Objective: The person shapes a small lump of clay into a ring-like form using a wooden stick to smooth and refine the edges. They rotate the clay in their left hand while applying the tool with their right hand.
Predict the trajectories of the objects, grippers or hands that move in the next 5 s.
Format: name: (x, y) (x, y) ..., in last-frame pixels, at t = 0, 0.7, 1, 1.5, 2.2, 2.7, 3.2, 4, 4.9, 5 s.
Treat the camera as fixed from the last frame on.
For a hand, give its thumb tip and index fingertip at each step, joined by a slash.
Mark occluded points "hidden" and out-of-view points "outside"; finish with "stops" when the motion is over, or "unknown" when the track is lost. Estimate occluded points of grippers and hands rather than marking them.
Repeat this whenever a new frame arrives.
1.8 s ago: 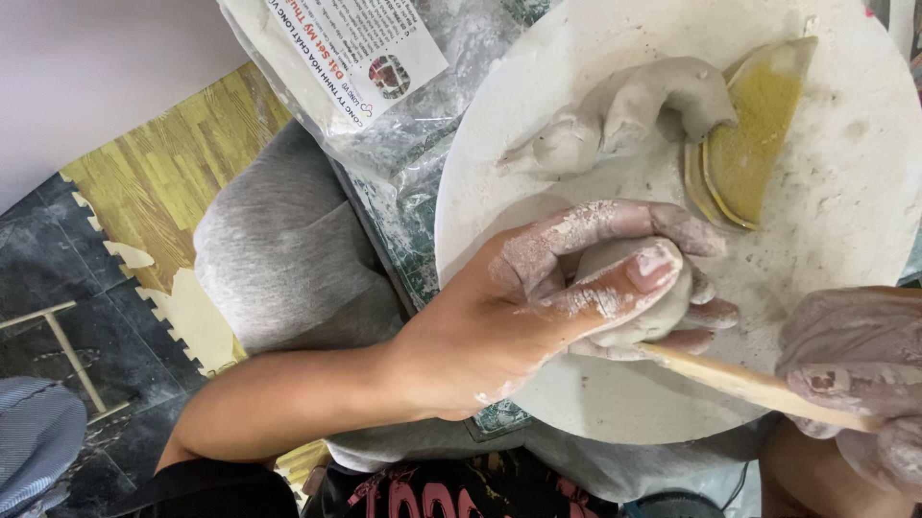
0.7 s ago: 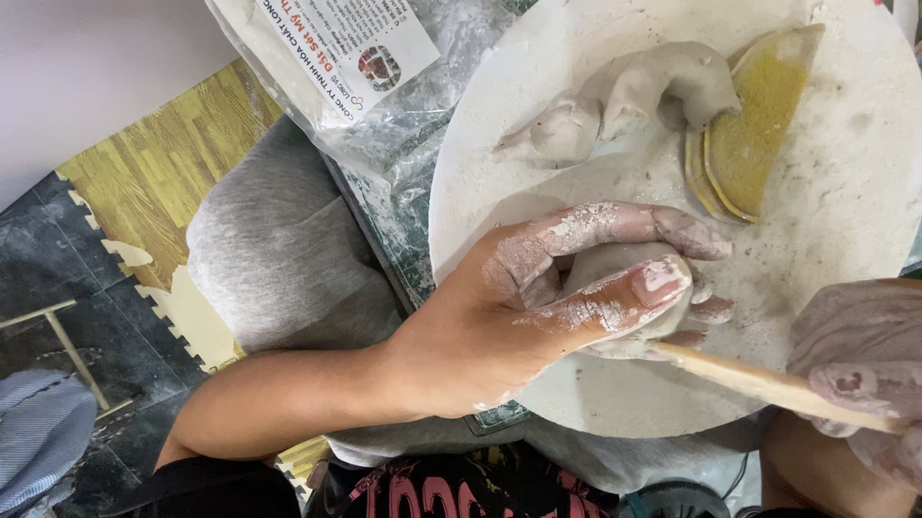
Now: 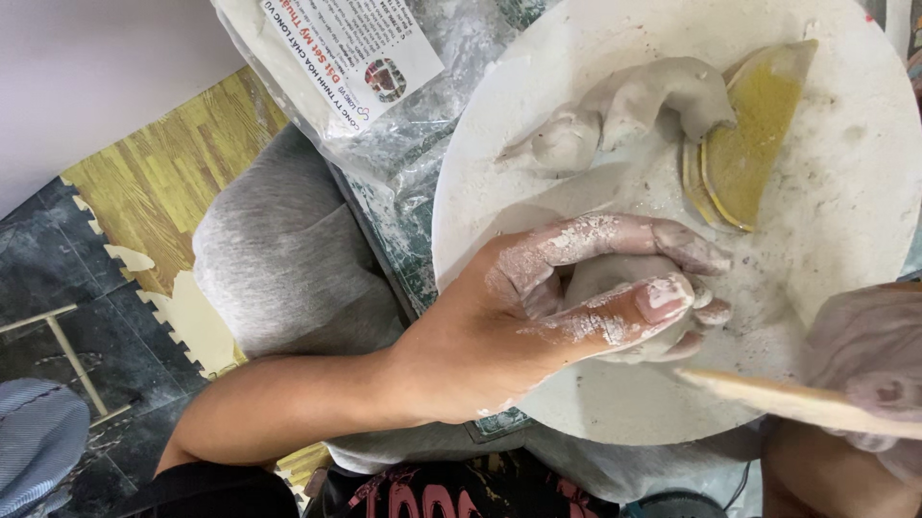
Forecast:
wooden sculpting stick: (807, 404) (800, 390) (807, 384) (794, 397) (784, 393) (781, 390) (813, 397) (797, 385) (809, 351) (766, 386)
left hand: (657, 312)/(688, 250) (664, 318)/(700, 274) (663, 311)/(696, 265) (687, 370)/(704, 277) (643, 327)/(686, 243) (658, 319)/(690, 253) (655, 323)/(702, 272) (663, 310)/(696, 257) (650, 301)/(696, 263) (660, 300)/(698, 263)

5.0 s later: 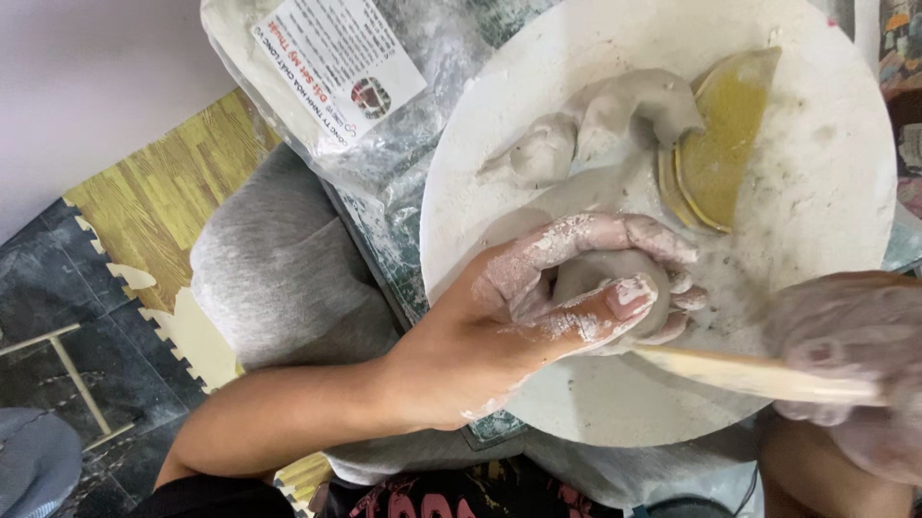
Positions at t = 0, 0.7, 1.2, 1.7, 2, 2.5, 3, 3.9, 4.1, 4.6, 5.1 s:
gray clay ring: (611, 299) (618, 326) (621, 332) (620, 321) (622, 316) (628, 306) (628, 308) (631, 304) (629, 305) (633, 326) (631, 328)
wooden sculpting stick: (764, 378) (767, 384) (784, 359) (785, 373) (767, 380) (776, 400) (761, 398) (755, 404) (749, 399) (806, 384) (778, 414)
left hand: (630, 302)/(667, 264) (632, 311)/(662, 292) (638, 317)/(680, 310) (633, 316)/(670, 284) (620, 306)/(669, 273) (603, 282)/(665, 226) (606, 300)/(654, 236) (599, 298)/(667, 260) (595, 287)/(638, 233) (594, 312)/(642, 257) (609, 323)/(652, 249)
right hand: (813, 353)/(783, 404) (790, 365)/(791, 406) (824, 355)/(802, 401) (784, 378)/(777, 425) (785, 361)/(798, 403) (798, 375)/(803, 423) (778, 379)/(763, 421) (791, 393)/(755, 425) (788, 396)/(754, 428) (794, 391)/(762, 422) (791, 400)/(758, 429)

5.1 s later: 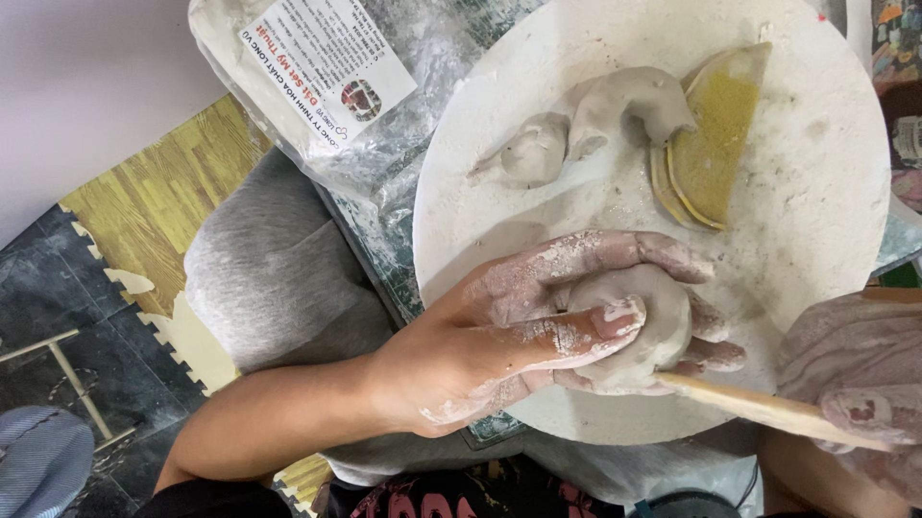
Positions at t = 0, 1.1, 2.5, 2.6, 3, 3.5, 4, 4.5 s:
gray clay ring: (628, 329) (636, 353) (634, 347) (632, 343) (632, 339) (629, 335) (626, 336) (627, 321)
wooden sculpting stick: (781, 413) (805, 410) (783, 425) (790, 415) (778, 433) (783, 422) (772, 447) (762, 426)
left hand: (605, 325)/(648, 249) (620, 347)/(680, 287) (623, 349)/(681, 290) (624, 348)/(678, 292) (622, 340)/(677, 281) (617, 343)/(672, 286) (616, 335)/(668, 267) (620, 318)/(665, 272)
right hand: (793, 399)/(761, 428) (797, 387)/(769, 416) (786, 386)/(752, 407) (786, 385)/(752, 407) (786, 394)/(753, 414) (777, 392)/(746, 411) (778, 396)/(744, 422) (784, 387)/(749, 419)

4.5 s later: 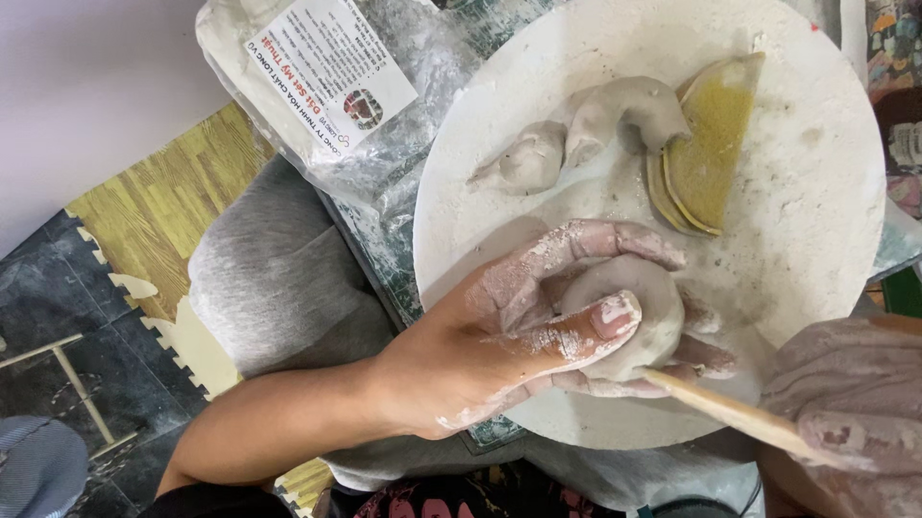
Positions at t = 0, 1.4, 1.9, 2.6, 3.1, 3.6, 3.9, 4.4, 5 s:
gray clay ring: (621, 319) (621, 312) (615, 321) (624, 338) (625, 340) (625, 331) (626, 329) (617, 308) (615, 291)
wooden sculpting stick: (764, 426) (754, 429) (745, 428) (738, 432) (762, 420) (781, 406) (781, 409) (785, 382) (845, 325)
left hand: (614, 317)/(658, 271) (607, 302)/(644, 244) (624, 325)/(650, 280) (643, 325)/(675, 294) (633, 328)/(667, 287) (635, 329)/(661, 274) (628, 326)/(665, 274) (611, 279)/(654, 231) (575, 286)/(663, 251)
right hand: (784, 386)/(750, 419) (801, 413)/(781, 428) (799, 430)/(780, 434) (809, 364)/(791, 386) (806, 353)/(780, 378) (805, 350)/(771, 377) (807, 345)/(767, 373) (816, 339)/(766, 368) (821, 318)/(756, 352)

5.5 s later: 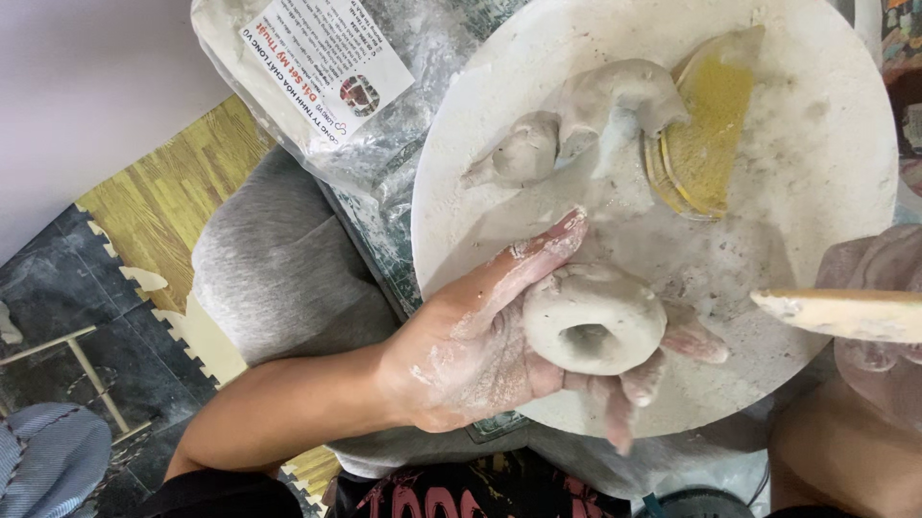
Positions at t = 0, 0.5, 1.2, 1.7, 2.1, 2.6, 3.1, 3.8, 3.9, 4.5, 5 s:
gray clay ring: (592, 321) (584, 330) (599, 316) (581, 288) (604, 326) (613, 313) (603, 313) (606, 308) (604, 309) (597, 320) (593, 333)
wooden sculpting stick: (876, 315) (859, 334) (807, 372) (799, 331) (807, 363) (781, 381) (803, 346) (759, 400) (778, 375) (786, 386) (838, 333)
left hand: (545, 223)/(648, 336) (570, 207)/(680, 290) (568, 223)/(673, 286) (584, 350)/(626, 223) (596, 416)/(628, 276) (593, 401)/(612, 264) (600, 387)/(614, 248) (598, 360)/(647, 283) (600, 357)/(651, 282) (589, 388)/(621, 314) (588, 401)/(647, 293)
right hand: (833, 294)/(778, 324) (852, 317)/(796, 333) (847, 336)/(812, 350) (855, 323)/(834, 335) (850, 328)/(845, 341) (850, 395)/(837, 394) (848, 333)/(820, 356) (846, 403)/(807, 375) (843, 414)/(807, 384) (854, 427)/(833, 383) (846, 395)/(827, 357)

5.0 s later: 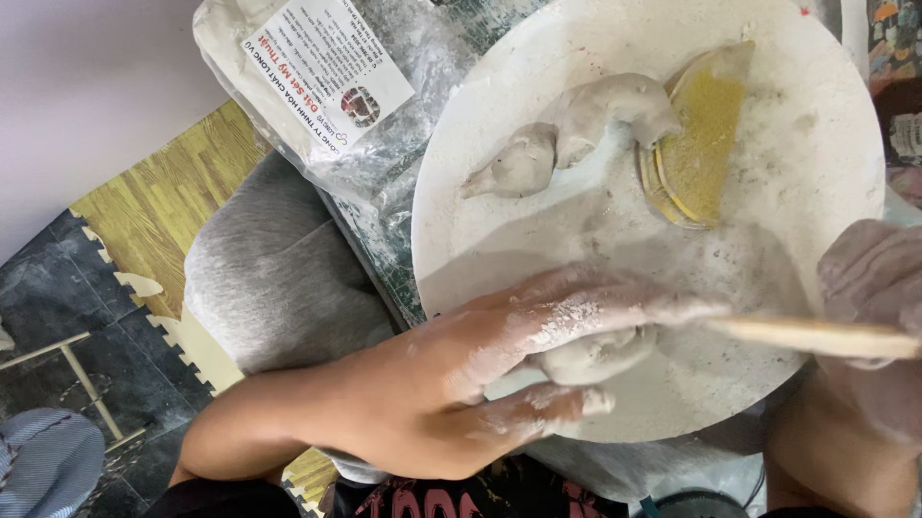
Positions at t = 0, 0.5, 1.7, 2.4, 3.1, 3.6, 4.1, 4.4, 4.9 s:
gray clay ring: (594, 342) (620, 367) (609, 335) (618, 345) (628, 364) (628, 348) (623, 340) (618, 329) (613, 314)
wooden sculpting stick: (833, 338) (879, 393) (763, 415) (784, 415) (783, 417) (809, 383) (758, 451) (756, 442) (739, 442)
left hand: (589, 410)/(648, 304) (594, 391)/(654, 290) (612, 392)/(664, 302) (626, 414)/(674, 319) (611, 425)/(679, 343) (630, 424)/(672, 309) (634, 456)/(652, 279) (638, 442)/(650, 258) (636, 413)/(671, 284)
right hand: (841, 400)/(823, 362) (840, 407)/(827, 379) (823, 431)/(809, 420) (827, 427)/(822, 403) (827, 435)/(820, 421) (831, 424)/(831, 409) (816, 449)/(803, 431) (824, 445)/(819, 431) (805, 441)/(798, 441)

